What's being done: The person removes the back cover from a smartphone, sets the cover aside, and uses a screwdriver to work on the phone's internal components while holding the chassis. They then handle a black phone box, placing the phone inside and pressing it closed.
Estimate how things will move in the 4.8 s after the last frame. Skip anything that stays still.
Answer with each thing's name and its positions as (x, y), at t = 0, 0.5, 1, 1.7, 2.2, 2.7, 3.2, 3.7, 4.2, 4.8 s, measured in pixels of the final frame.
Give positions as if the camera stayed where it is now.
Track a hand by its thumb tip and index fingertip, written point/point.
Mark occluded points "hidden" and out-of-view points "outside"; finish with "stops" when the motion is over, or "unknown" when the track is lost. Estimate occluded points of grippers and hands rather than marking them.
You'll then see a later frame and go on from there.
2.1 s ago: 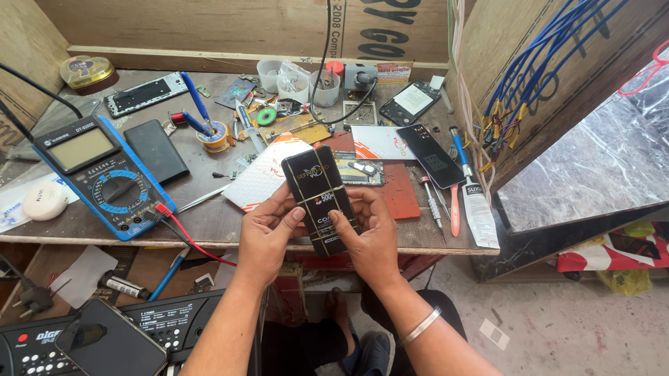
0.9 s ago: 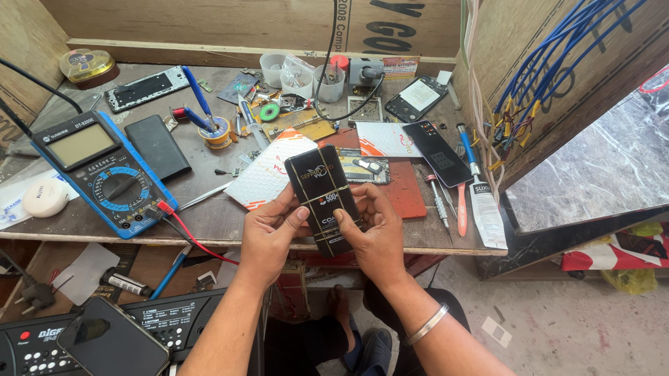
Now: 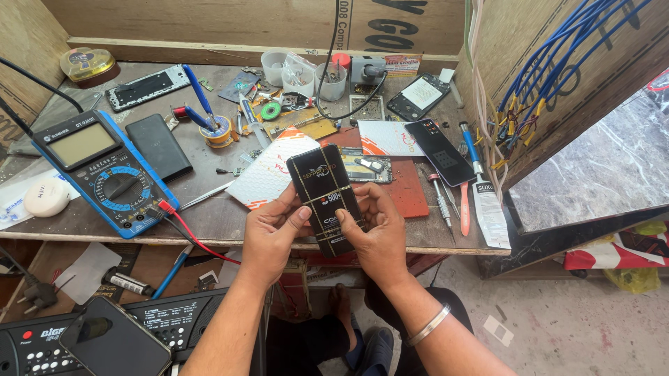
black phone wrapped in rubber bands: (326, 201) (327, 200) (326, 201) (326, 201) (326, 201) (326, 201) (326, 202) (326, 201) (325, 200) (317, 189)
left hand: (308, 210)/(304, 176) (309, 210)/(304, 176) (309, 210)/(304, 176) (309, 210)/(305, 176) (308, 210)/(305, 177) (308, 211)/(305, 178) (309, 211)/(304, 177) (309, 211)/(304, 177) (306, 208)/(303, 174) (296, 194)/(291, 163)
right hand: (339, 212)/(351, 193) (340, 212)/(352, 192) (339, 212)/(351, 192) (340, 212)/(352, 192) (340, 214)/(352, 192) (339, 213)/(351, 193) (339, 213)/(351, 193) (339, 214)/(351, 193) (336, 213)/(356, 190) (329, 200)/(343, 180)

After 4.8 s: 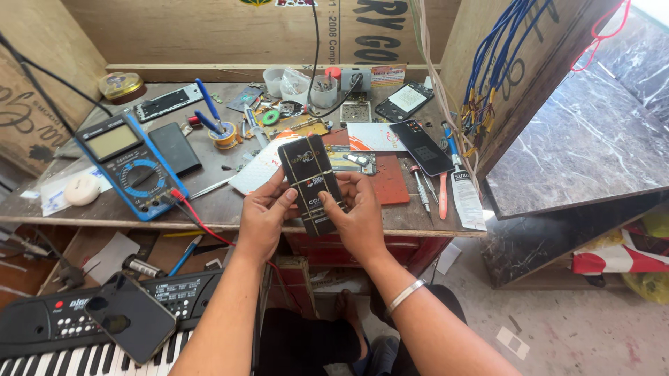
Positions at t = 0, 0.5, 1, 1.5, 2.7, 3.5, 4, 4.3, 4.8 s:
black phone wrapped in rubber bands: (313, 186) (313, 177) (317, 173) (322, 167) (319, 175) stops
left hand: (294, 191)/(290, 164) (295, 181)/(291, 152) (315, 200)/(290, 149) (332, 219)/(296, 155) (336, 224)/(290, 151) stops
right hand: (323, 195)/(336, 177) (324, 190)/(332, 169) (329, 188)/(338, 162) (331, 190)/(342, 169) (347, 180)/(338, 180) stops

